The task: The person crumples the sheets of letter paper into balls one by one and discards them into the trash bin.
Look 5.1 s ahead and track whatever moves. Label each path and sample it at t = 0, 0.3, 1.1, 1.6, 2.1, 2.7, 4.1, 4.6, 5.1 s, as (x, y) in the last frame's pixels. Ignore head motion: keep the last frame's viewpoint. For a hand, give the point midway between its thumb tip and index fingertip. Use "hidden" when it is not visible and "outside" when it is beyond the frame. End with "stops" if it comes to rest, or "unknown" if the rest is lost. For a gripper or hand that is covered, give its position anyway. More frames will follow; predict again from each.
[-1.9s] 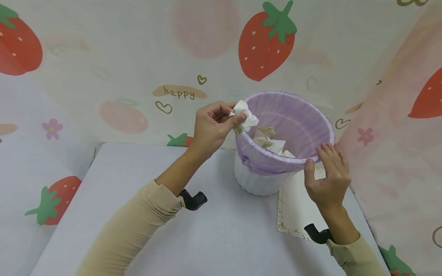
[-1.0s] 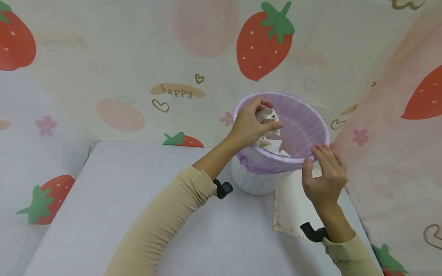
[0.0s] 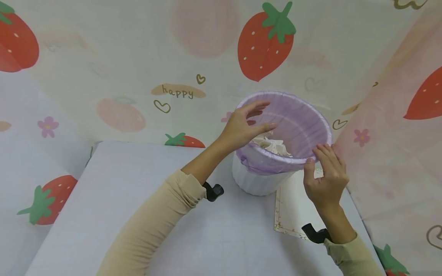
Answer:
letter paper with floral border: (295, 207) (295, 207) (295, 207) (295, 207) (295, 207) (295, 207) (296, 201) (293, 183) (282, 176)
left hand: (266, 116) (256, 116) (212, 125) (192, 143) (184, 151) (183, 158) (214, 175) (231, 189) (256, 197)
right hand: (304, 153) (304, 153) (324, 155) (318, 171) unknown

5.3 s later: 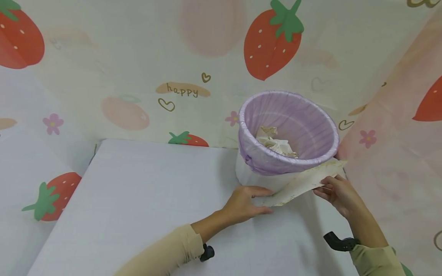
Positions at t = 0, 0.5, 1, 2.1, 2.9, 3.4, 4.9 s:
letter paper with floral border: (303, 184) (304, 181) (290, 185) (259, 215) (250, 218) (247, 219) (223, 189)
left hand: (266, 198) (265, 195) (259, 187) (232, 179) (233, 191) (234, 191) (202, 173)
right hand: (311, 173) (314, 168) (323, 168) (296, 194) (265, 192) (255, 190) (239, 181)

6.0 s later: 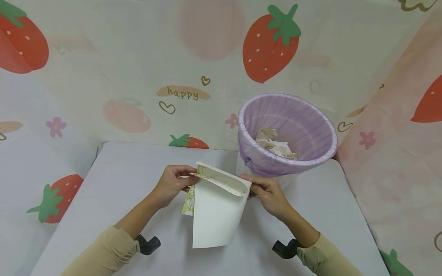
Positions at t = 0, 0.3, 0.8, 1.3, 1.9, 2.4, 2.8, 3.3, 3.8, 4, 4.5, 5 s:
letter paper with floral border: (218, 205) (218, 207) (217, 210) (224, 209) (227, 205) (227, 199) (230, 192) (227, 195) (231, 191) (227, 187) (226, 189) (225, 193)
left hand: (199, 174) (198, 176) (198, 176) (205, 183) (223, 189) (226, 179) (225, 181) (224, 182) (224, 180) (221, 178) (219, 179) (219, 184)
right hand: (239, 178) (241, 180) (242, 187) (238, 187) (234, 183) (230, 182) (227, 178) (225, 183) (227, 181) (227, 185) (224, 186) (222, 186)

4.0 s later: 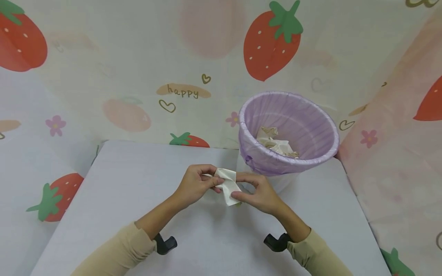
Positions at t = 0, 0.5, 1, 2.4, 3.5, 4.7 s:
letter paper with floral border: (228, 186) (226, 188) (226, 192) (222, 179) (221, 185) (226, 187)
right hand: (227, 184) (225, 185) (223, 186) (225, 174) (232, 178) (231, 184)

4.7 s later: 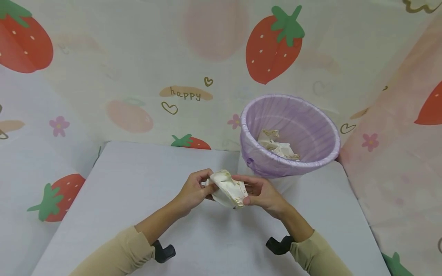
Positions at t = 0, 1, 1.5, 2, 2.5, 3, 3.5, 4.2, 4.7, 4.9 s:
letter paper with floral border: (227, 189) (227, 193) (226, 194) (228, 199) (226, 191) (224, 179) (223, 181) (224, 188) (228, 190) (229, 191)
left hand: (216, 182) (220, 183) (220, 181) (225, 190) (223, 186) (223, 179) (225, 182) (225, 189) (225, 193) (226, 194)
right hand: (232, 185) (220, 186) (221, 188) (221, 191) (221, 184) (225, 176) (223, 176) (222, 183) (224, 186) (225, 187)

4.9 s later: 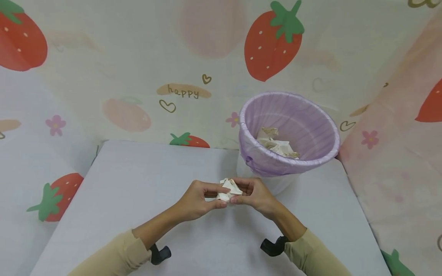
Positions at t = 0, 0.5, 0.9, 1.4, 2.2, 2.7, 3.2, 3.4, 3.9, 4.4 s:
letter paper with floral border: (229, 190) (233, 190) (234, 192) (236, 197) (235, 201) (244, 188) (272, 162) (286, 140) (307, 117) (311, 109)
left hand: (226, 193) (228, 192) (227, 189) (230, 195) (228, 196) (231, 177) (242, 145) (249, 146) (251, 145) unknown
right hand: (225, 186) (226, 187) (227, 189) (230, 194) (227, 197) (237, 189) (265, 159) (279, 141) (296, 121) (299, 111)

